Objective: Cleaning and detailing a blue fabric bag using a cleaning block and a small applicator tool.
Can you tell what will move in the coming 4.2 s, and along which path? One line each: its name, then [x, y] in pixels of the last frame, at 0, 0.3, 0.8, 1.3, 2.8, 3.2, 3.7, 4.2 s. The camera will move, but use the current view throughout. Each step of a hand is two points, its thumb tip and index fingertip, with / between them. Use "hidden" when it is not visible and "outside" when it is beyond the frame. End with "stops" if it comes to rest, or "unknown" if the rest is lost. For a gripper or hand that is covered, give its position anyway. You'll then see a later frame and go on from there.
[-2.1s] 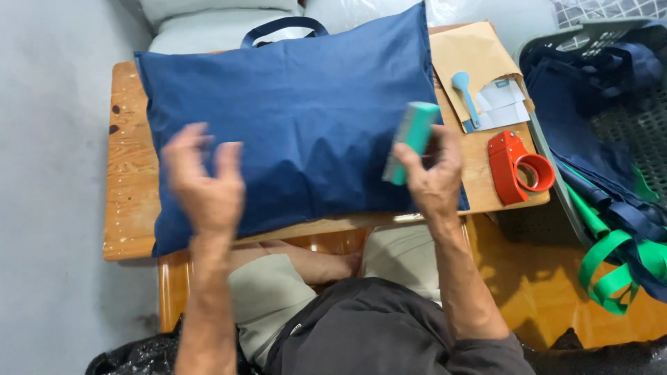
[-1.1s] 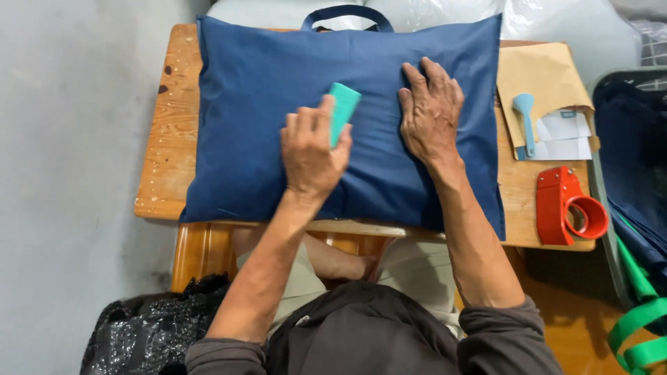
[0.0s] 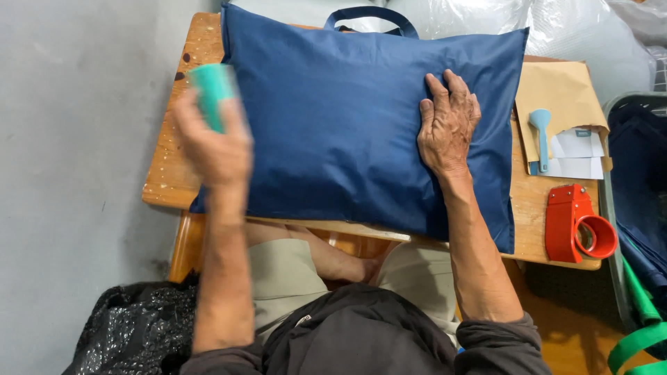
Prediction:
teal cleaning block brush: [217, 99] [410, 139] [247, 126] [221, 140] [221, 141] [218, 152] [270, 159] [291, 163]
left hand: [231, 105]/[200, 92] [419, 152]/[403, 123] [262, 133]/[235, 118] [225, 138]/[213, 134] [229, 143]/[210, 136] [224, 152]/[211, 146] [286, 170]/[248, 151] [307, 171]/[273, 149]

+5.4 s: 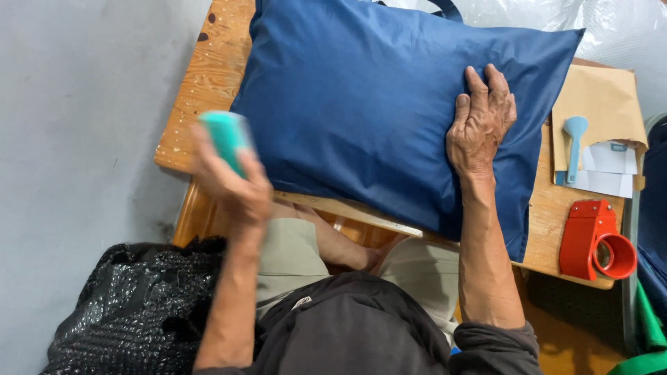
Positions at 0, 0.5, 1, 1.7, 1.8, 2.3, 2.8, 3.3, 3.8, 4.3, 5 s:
teal cleaning block brush: [228, 144] [319, 172] [383, 193] [191, 154] [179, 150] [225, 142] [298, 172] [250, 165] [273, 154] [209, 127] [460, 73]
left hand: [244, 153]/[205, 132] [328, 181]/[302, 162] [385, 201]/[361, 178] [199, 155]/[172, 144] [184, 151]/[156, 136] [228, 146]/[216, 128] [309, 184]/[272, 165] [267, 171]/[241, 161] [282, 164]/[254, 149] [209, 132]/[187, 112] [456, 94]/[454, 53]
right hand: [465, 96]/[469, 70] [467, 96]/[472, 72] [469, 97]/[473, 72] [467, 97]/[472, 72] [467, 96]/[472, 71] [463, 97]/[469, 73] [443, 86]/[468, 61] [442, 93]/[471, 66] [444, 97]/[473, 67] [443, 99]/[473, 67] [463, 103]/[477, 72]

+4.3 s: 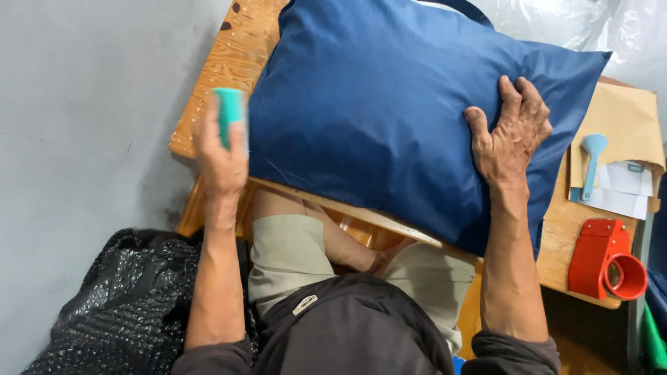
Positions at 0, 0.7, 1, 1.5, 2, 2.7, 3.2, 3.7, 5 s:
navy blue fabric bag: [406, 115] [408, 118] [410, 118] [417, 121] [408, 117] [415, 128] [410, 124] [420, 127] [419, 125]
teal cleaning block brush: [230, 119] [492, 84] [390, 35] [280, 43] [455, 3] [293, 6] [498, 26] outside outside
left hand: [231, 125]/[210, 102] [485, 105]/[488, 64] [402, 54]/[389, 19] [280, 46]/[276, 42] [450, 23]/outside [291, 8]/[286, 7] [486, 41]/[493, 13] outside outside
right hand: [470, 109]/[503, 79] [490, 114]/[506, 84] [486, 115]/[502, 85] [484, 112]/[501, 83] [484, 120]/[503, 89] [482, 122]/[502, 91] [484, 126]/[504, 96] stops

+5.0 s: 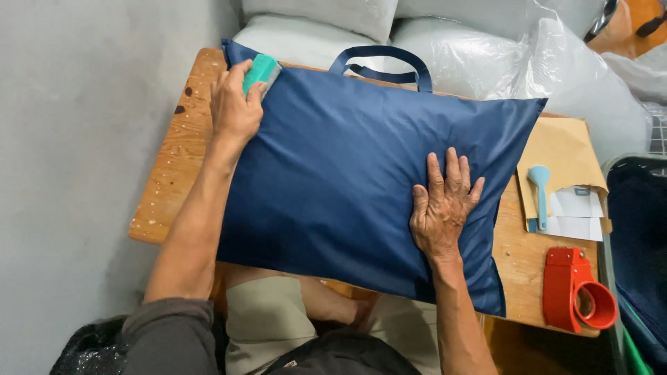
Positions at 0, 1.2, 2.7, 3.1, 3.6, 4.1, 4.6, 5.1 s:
navy blue fabric bag: [367, 185] [366, 188] [355, 201] [355, 201] [354, 182] [338, 180] [370, 166] [368, 171]
teal cleaning block brush: [260, 78] [275, 65] [300, 312] [339, 303] [429, 218] [439, 182] [563, 185] [570, 202]
left hand: [256, 84]/[250, 62] [265, 69]/[261, 62] [311, 328]/[311, 278] [258, 250]/[226, 220] [246, 244]/[222, 232] [310, 277]/[305, 272] [385, 279]/[373, 261] [386, 285]/[365, 264]
right hand: [417, 186]/[430, 156] [417, 185]/[431, 157] [305, 340]/[296, 293] [349, 321]/[343, 287] [424, 227]/[449, 206] [428, 197]/[449, 175] [543, 188]/[578, 183] [528, 193]/[540, 187]

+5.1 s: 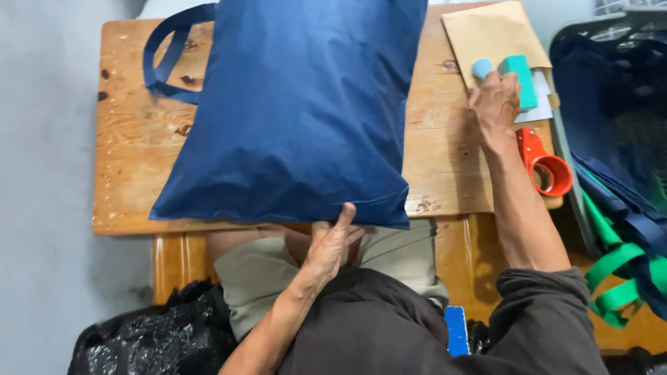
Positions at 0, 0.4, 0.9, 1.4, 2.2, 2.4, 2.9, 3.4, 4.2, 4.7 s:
navy blue fabric bag: [304, 99] [308, 99] [328, 75] [330, 90] [331, 100] [332, 100] [327, 102] [331, 105] [337, 106] [337, 112]
small light blue applicator brush: [484, 77] [476, 80] [402, 122] [405, 120] [270, 221] [279, 214] [291, 207] [303, 205] [290, 224] [293, 231]
left hand: [348, 203]/[333, 197] [274, 202]/[270, 198] [351, 143]/[343, 164] [238, 233]/[249, 230] [229, 222]/[234, 220] [231, 221]/[237, 220] [243, 213]/[247, 219] [249, 216]/[252, 218] [271, 207]/[281, 207] [270, 212]/[284, 218]
right hand: [478, 88]/[489, 78] [470, 103]/[477, 85] [404, 137]/[405, 123] [404, 138]/[407, 120] [279, 230]/[264, 219] [293, 222]/[277, 213] [301, 219]/[287, 204] [312, 217]/[300, 204] [300, 232]/[289, 217] [307, 234]/[295, 222]

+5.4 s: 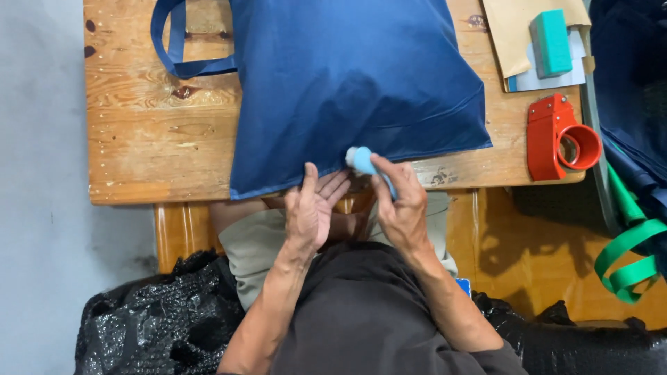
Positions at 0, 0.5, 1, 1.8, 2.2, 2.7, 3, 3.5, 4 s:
navy blue fabric bag: [349, 71] [350, 73] [349, 75] [348, 76] [344, 73] [337, 45] [335, 40] [345, 40] [337, 35]
small light blue applicator brush: [370, 167] [382, 161] [384, 160] [399, 168] [425, 169] [392, 176] [410, 174] [447, 175] [463, 174]
left hand: [311, 162]/[325, 169] [309, 169]/[317, 161] [309, 168]/[325, 172] [339, 162]/[355, 167] [335, 162]/[351, 170] [353, 159]/[365, 158] [356, 160]/[369, 156] [369, 152]/[390, 158] [383, 150]/[406, 162]
right hand: [372, 179]/[366, 160] [388, 174]/[380, 160] [394, 174]/[389, 159] [401, 180]/[401, 163] [425, 181]/[426, 165] [397, 189]/[398, 173] [410, 186]/[414, 169] [443, 185]/[447, 168] [458, 185]/[464, 170]

